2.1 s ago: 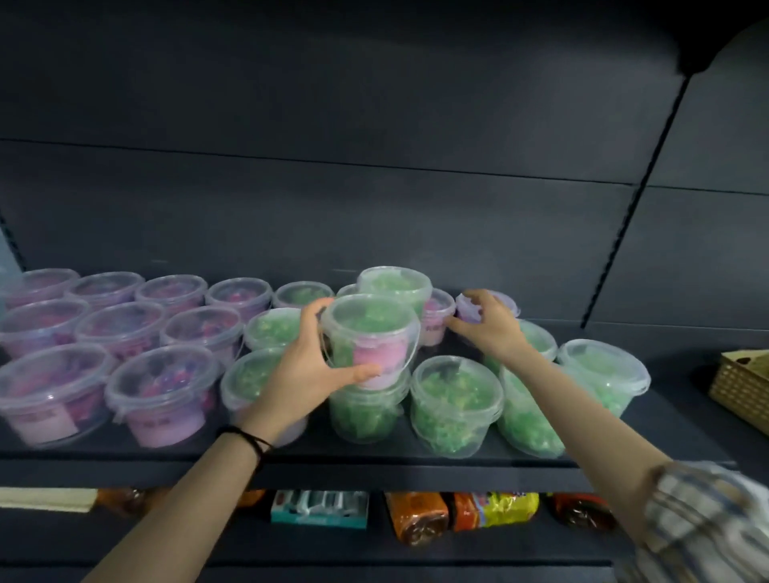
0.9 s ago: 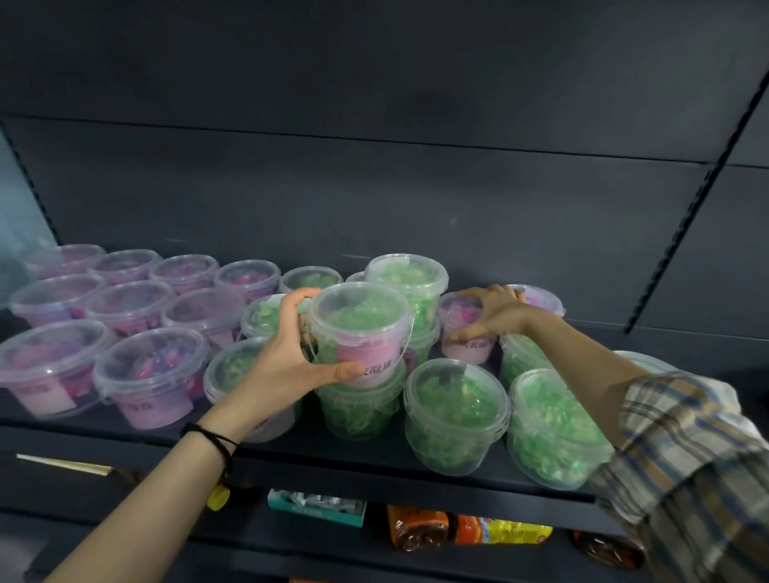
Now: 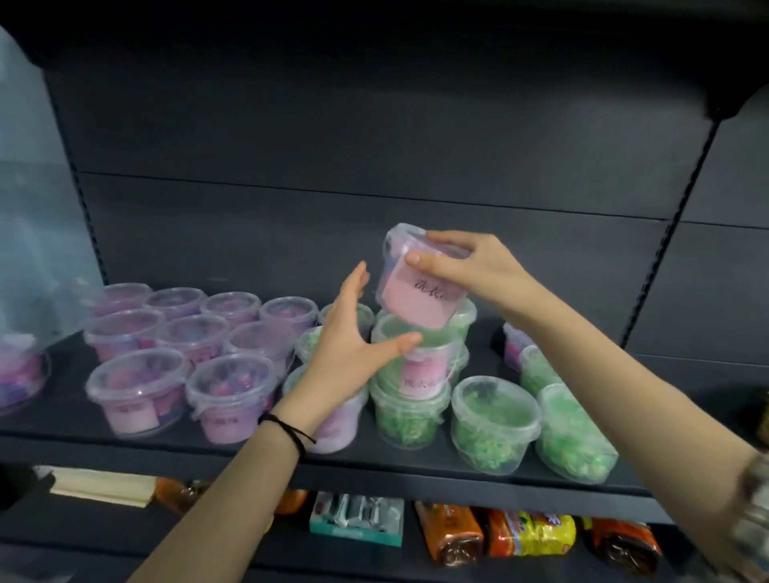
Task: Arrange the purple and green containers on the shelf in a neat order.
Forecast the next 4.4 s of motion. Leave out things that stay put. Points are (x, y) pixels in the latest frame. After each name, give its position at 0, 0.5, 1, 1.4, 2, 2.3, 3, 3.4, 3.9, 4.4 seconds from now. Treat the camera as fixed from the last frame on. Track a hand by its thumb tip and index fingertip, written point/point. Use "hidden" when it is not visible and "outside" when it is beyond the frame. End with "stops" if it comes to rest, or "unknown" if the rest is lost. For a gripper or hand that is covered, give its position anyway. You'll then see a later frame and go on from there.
clear tub of purple pods: (421, 278) (198, 325) (31, 379) (88, 386) (78, 384) stops
clear tub of purple pods: (518, 344) (518, 344) (518, 344) (518, 344) (518, 344) (518, 344) (518, 344) (522, 339) (502, 342) (502, 318)
clear tub of purple pods: (139, 389) (139, 389) (149, 390) (158, 390) (150, 392) stops
left hand: (422, 336)/(365, 262) (197, 364)/(155, 286) (28, 409)/outside (73, 416)/(27, 376) (38, 411)/(10, 376) (166, 403)/(180, 370) (281, 376)/(266, 362) (284, 370)/(267, 367) (310, 368)/(293, 362) (310, 368)/(297, 366)
right hand: (407, 256)/(421, 232) (155, 324)/(196, 277) (124, 402)/(140, 367) (148, 399)/(161, 369) (174, 390)/(184, 368) (231, 394)/(252, 386) (471, 284)/(470, 273) (511, 340)/(525, 324) (494, 333)/(509, 314) (482, 314)/(507, 301)

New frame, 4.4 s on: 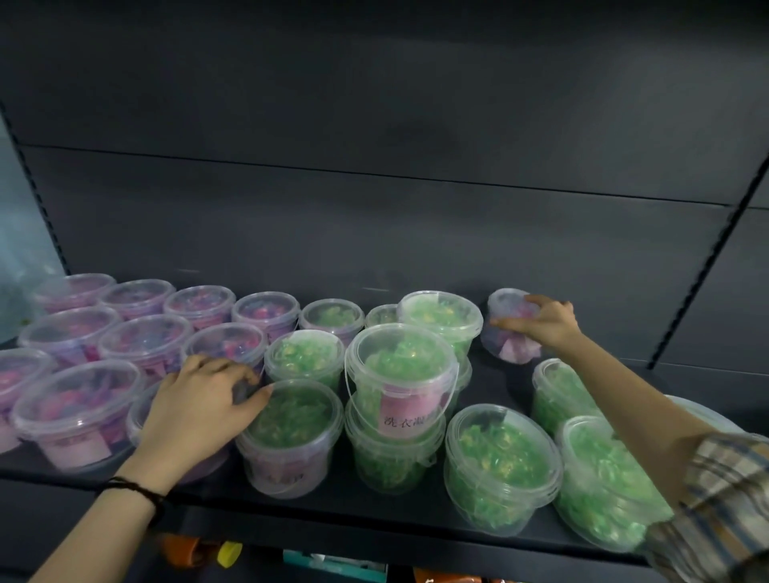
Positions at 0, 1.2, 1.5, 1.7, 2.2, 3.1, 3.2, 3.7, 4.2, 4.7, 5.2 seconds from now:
clear tub of purple pods: (14, 391) (14, 391) (14, 391) (14, 391) (14, 391) (14, 391) (14, 391) (14, 391) outside outside outside
clear tub of purple pods: (513, 325) outside outside outside outside outside stops
left hand: (271, 389)/(258, 386) outside outside outside outside outside outside outside outside outside outside
right hand: (488, 320)/(520, 302) outside outside outside outside outside outside outside outside outside (25, 305)/(50, 296)

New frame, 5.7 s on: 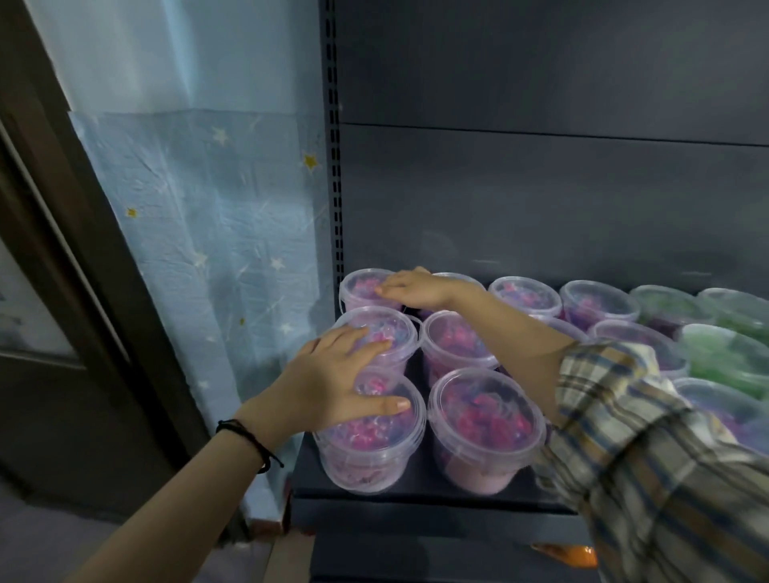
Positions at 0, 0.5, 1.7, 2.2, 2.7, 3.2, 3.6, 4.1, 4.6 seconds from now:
clear tub of purple pods: (597, 441) (597, 441) (597, 441) (597, 441) (606, 436) (588, 433) (582, 437) (553, 436) (553, 436)
clear tub of purple pods: (721, 411) (721, 411) (721, 411) (721, 411) (721, 411) (702, 441) (689, 440) stops
left hand: (399, 408)/(393, 336) (465, 396)/(450, 333) (490, 397)/(475, 338) (503, 395)/(478, 333) (636, 466)/(609, 407) (644, 479)/(600, 417) (694, 463)/(638, 392) (732, 456)/(670, 376) (749, 464)/(686, 384)
right hand: (377, 290)/(378, 296) (523, 343)/(504, 317) (464, 297)/(455, 290) (550, 364)/(513, 325) (662, 390)/(621, 350) (690, 436)/(649, 364) (677, 369)/(661, 346) (622, 313)/(605, 317) (671, 324)/(649, 310)

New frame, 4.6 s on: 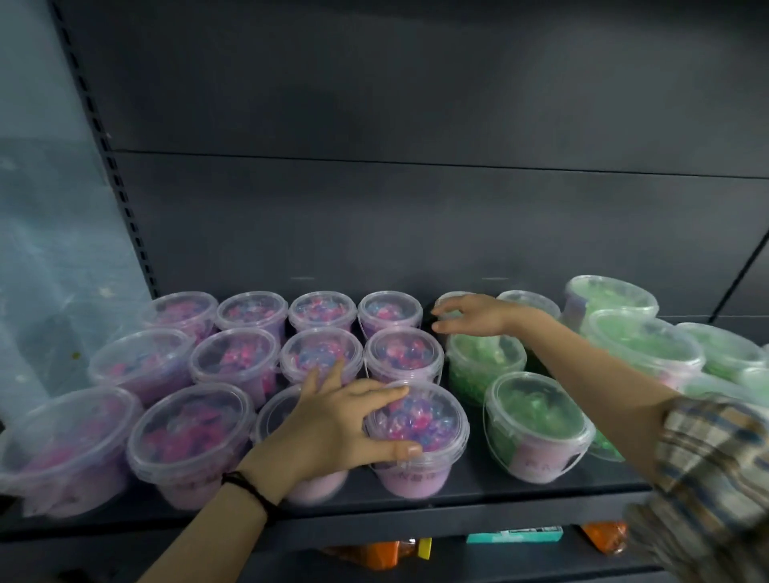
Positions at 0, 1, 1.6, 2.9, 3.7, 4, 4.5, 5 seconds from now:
clear tub of purple pods: (416, 439) (427, 456) (422, 434) (394, 434) stops
clear tub of green pods: (643, 349) (643, 349) (643, 349) (629, 360) (760, 283) (674, 291) (657, 323) (704, 328)
clear tub of green pods: (614, 415) (614, 415) (614, 415) (614, 415) (614, 415) (621, 411) (616, 413) (581, 399)
clear tub of green pods: (536, 426) (536, 426) (536, 426) (516, 429) (505, 429) stops
left hand: (410, 450)/(407, 382) (420, 480)/(416, 397) (424, 451)/(407, 390) (560, 459)/(504, 415) (709, 403)/(623, 319) (679, 421)/(611, 353) (682, 421)/(612, 358) (763, 444)/(709, 387)
right hand: (431, 327)/(429, 315) (393, 323)/(397, 306) (416, 351)/(410, 341) (595, 367)/(579, 308) (724, 279)/(724, 245) (635, 289)/(636, 267) (622, 324)/(610, 301) (716, 362)/(684, 334)

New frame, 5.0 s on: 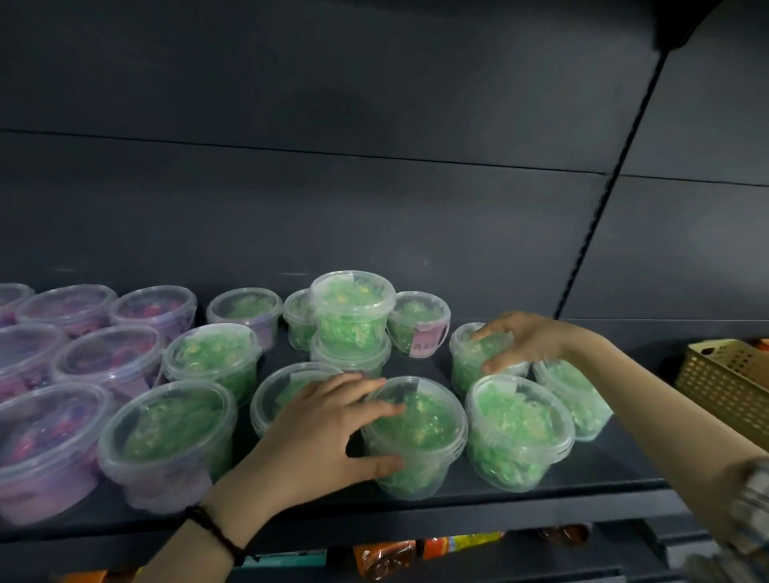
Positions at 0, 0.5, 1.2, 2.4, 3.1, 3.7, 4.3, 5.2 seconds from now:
clear tub of green pods: (352, 309) (352, 309) (352, 309) (352, 309) (352, 309) (352, 309) (330, 312) (400, 332)
clear tub of green pods: (483, 355) (466, 327) (450, 315) stops
clear tub of green pods: (576, 397) (576, 397) (576, 397) (576, 397) (442, 364) (472, 374) (475, 364) (475, 364)
clear tub of green pods: (517, 432) (517, 432) (517, 432) (558, 396) (550, 440) stops
clear tub of green pods: (416, 435) (416, 435) (422, 415) (466, 442) (402, 438) (387, 453) stops
clear tub of green pods: (292, 403) (292, 403) (292, 403) (292, 403) (292, 403) (292, 403) (287, 442) (287, 449)
left hand: (407, 465)/(410, 396) (408, 465)/(405, 406) (429, 432)/(413, 380) (485, 460)/(457, 412) (411, 452)/(395, 397) (373, 442)/(359, 379) (315, 458)/(305, 388) (316, 410)/(319, 379)
right hand: (480, 367)/(470, 336) (452, 326)/(453, 305) (529, 349)/(527, 342) (548, 406)/(536, 362) (434, 380)/(426, 352) (439, 358)/(440, 318) (313, 323)/(357, 275) (386, 337)/(429, 284)

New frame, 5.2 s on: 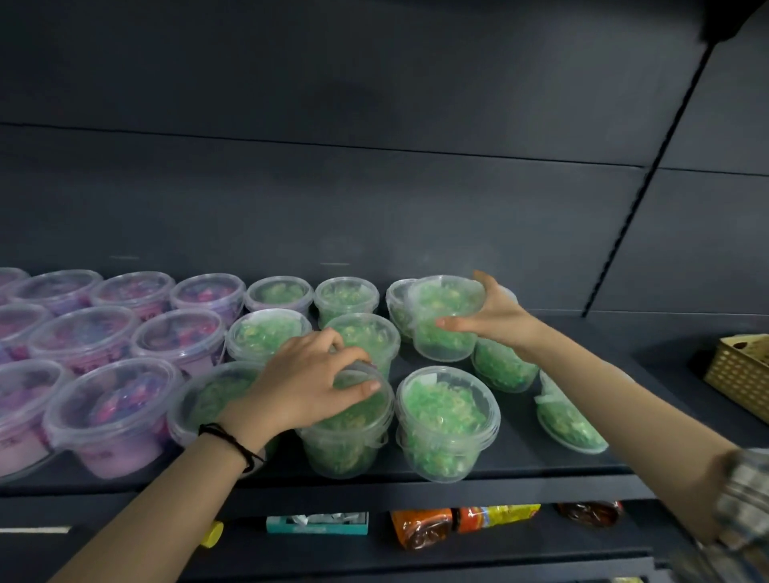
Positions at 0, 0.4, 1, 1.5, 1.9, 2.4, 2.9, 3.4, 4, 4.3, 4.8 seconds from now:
clear tub of green pods: (445, 317) (426, 340) (433, 338) stops
clear tub of green pods: (446, 422) (446, 422) (449, 432) (490, 416) (483, 426) (477, 427) (466, 420) (447, 418) stops
clear tub of green pods: (345, 421) (346, 423) (355, 430) (377, 422) (394, 437) (372, 431) (371, 426) (350, 425) (339, 423) stops
clear tub of green pods: (216, 409) (216, 409) (216, 409) (216, 409) (216, 409) (216, 409) (216, 409) (243, 411) (276, 409) (274, 412) (267, 421)
left hand: (378, 384)/(372, 358) (373, 389)/(363, 352) (395, 432)/(380, 376) (385, 425)/(403, 392) (422, 447)/(384, 428) (378, 442)/(369, 419) (392, 436)/(361, 409) (233, 435)/(233, 391) (251, 445)/(261, 395) (226, 451)/(251, 401) (200, 456)/(237, 413)
right hand: (434, 321)/(471, 272) (415, 361)/(435, 317) (423, 436)/(411, 385) (500, 415)/(478, 380) (479, 441)/(459, 398) (484, 446)/(453, 407) (464, 439)/(443, 398) (337, 446)/(321, 394) (291, 358)/(294, 341) (218, 342)/(258, 307) (262, 339)/(276, 342)

